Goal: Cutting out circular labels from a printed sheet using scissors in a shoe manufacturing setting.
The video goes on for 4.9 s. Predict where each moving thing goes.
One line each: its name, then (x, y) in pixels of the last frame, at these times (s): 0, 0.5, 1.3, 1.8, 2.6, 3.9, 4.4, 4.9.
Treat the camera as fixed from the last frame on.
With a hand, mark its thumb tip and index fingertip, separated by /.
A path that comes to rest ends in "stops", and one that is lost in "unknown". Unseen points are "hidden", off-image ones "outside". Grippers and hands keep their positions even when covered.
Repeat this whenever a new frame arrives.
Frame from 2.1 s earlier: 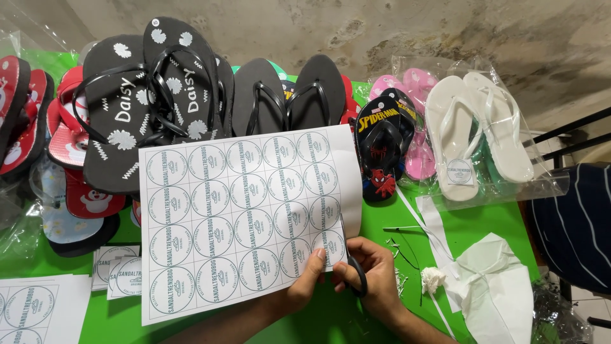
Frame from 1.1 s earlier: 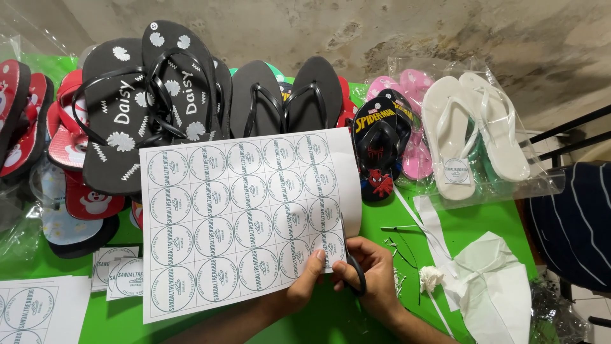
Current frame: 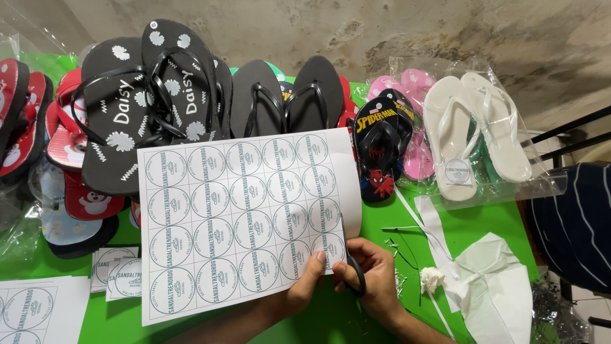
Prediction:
white sheet of printed circular labels: (247, 219) (252, 223) (251, 223) (251, 223) (251, 227) (253, 229) stops
left hand: (324, 255)/(320, 271) (328, 260)/(331, 278) (326, 260)/(323, 277) (326, 260)/(324, 277) (329, 264)/(335, 277) (328, 265)/(331, 271) stops

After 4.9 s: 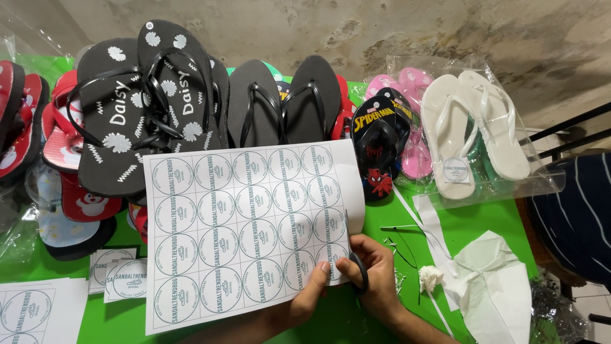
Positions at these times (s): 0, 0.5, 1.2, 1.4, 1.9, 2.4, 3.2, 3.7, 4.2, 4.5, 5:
white sheet of printed circular labels: (253, 229) (252, 229) (252, 229) (253, 229) (252, 230) (252, 230) (254, 228) (257, 229) (259, 228) (268, 228) (269, 270)
black-handled scissors: (352, 255) (351, 254) (351, 254) (350, 254) (350, 253) (350, 252) (352, 251) (353, 250) (354, 249) (367, 254) (382, 270)
left hand: (326, 266)/(328, 273) (325, 265)/(328, 266) (326, 267)/(326, 276) (325, 268)/(323, 242) (328, 271)/(339, 235) (325, 269)/(319, 229) (325, 267)/(323, 234) (328, 269)/(327, 258) (329, 268)/(325, 230) (331, 288)/(340, 253) (291, 201)/(319, 214)
right hand: (337, 262)/(337, 250) (338, 260)/(336, 248) (336, 260)/(337, 249) (335, 262)/(336, 249) (334, 260)/(336, 249) (335, 260)/(335, 248) (337, 259)/(338, 247) (338, 257)/(338, 245) (338, 257)/(336, 242) (352, 269)/(337, 244) (364, 296)/(365, 271)

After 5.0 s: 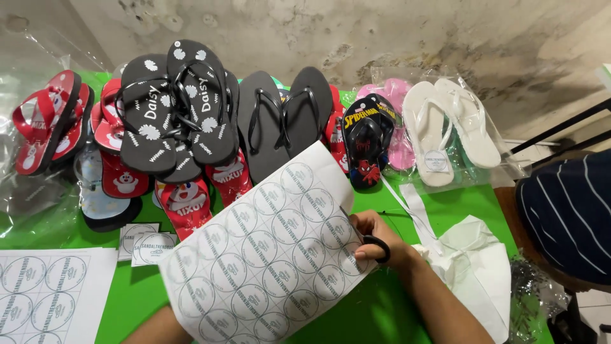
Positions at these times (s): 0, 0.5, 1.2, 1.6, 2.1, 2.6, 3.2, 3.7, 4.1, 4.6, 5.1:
white sheet of printed circular labels: (269, 250) (277, 291) (286, 285) (294, 283) (293, 284) (290, 283) stops
black-handled scissors: (364, 238) (351, 251) (352, 252) (352, 254) (350, 253) (347, 252) (347, 251) (347, 250) (348, 254) (345, 251) (345, 250)
left hand: (287, 189)/(313, 203) (275, 230)/(278, 242) (287, 239)/(284, 239) (294, 237)/(287, 241) (292, 239)/(280, 247) (290, 237)/(279, 243) (290, 236)/(279, 242) (288, 238)/(286, 240) stops
right hand: (348, 259)/(350, 242) (342, 271)/(340, 258) (346, 271)/(344, 254) (344, 274)/(344, 255) (342, 271)/(341, 256) (340, 270)/(339, 254) (342, 269)/(338, 252) (339, 268)/(341, 252) (336, 273)/(340, 255) (335, 271)/(340, 254) (337, 268)/(338, 252)

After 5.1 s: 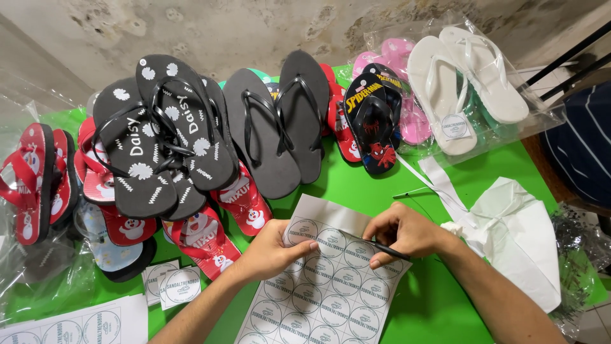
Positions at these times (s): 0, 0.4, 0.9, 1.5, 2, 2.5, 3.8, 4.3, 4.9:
left hand: (317, 247)/(314, 249) (317, 248)/(312, 250) (319, 246)/(310, 253) (320, 245)/(308, 255) (322, 248)/(305, 255) (319, 240)/(307, 251) (319, 243)/(309, 252) (319, 243)/(301, 254) (322, 246)/(303, 257)

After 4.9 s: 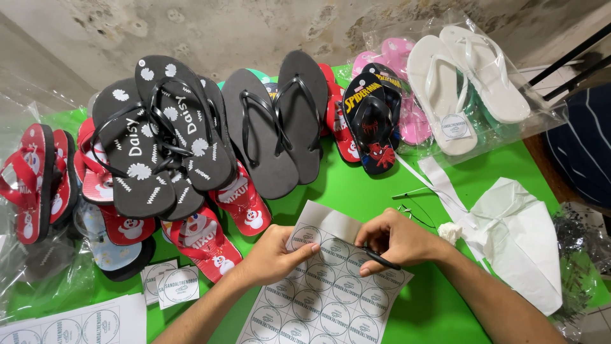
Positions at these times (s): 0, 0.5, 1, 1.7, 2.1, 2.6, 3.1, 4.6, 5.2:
left hand: (319, 246)/(301, 257) (321, 247)/(300, 260) (320, 245)/(300, 260) (317, 238)/(301, 255) (320, 242)/(293, 257) (319, 242)/(291, 256) (319, 242)/(290, 256) (319, 242)/(303, 257) (320, 243)/(323, 254)

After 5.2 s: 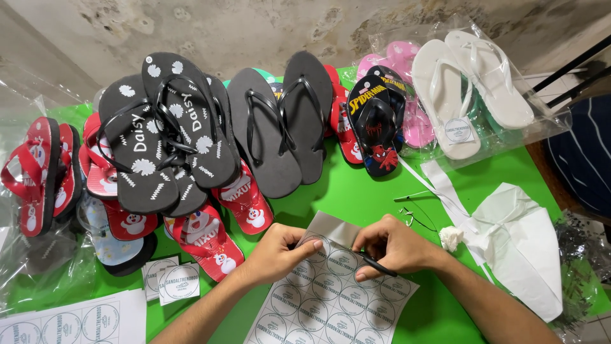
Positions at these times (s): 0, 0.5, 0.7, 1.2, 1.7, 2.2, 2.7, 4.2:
left hand: (322, 243)/(325, 254) (322, 244)/(324, 254) (322, 243)/(325, 254) (322, 242)/(311, 258) (322, 242)/(308, 261) (322, 243)/(311, 262) (321, 242)/(310, 259) (321, 241)/(316, 257)

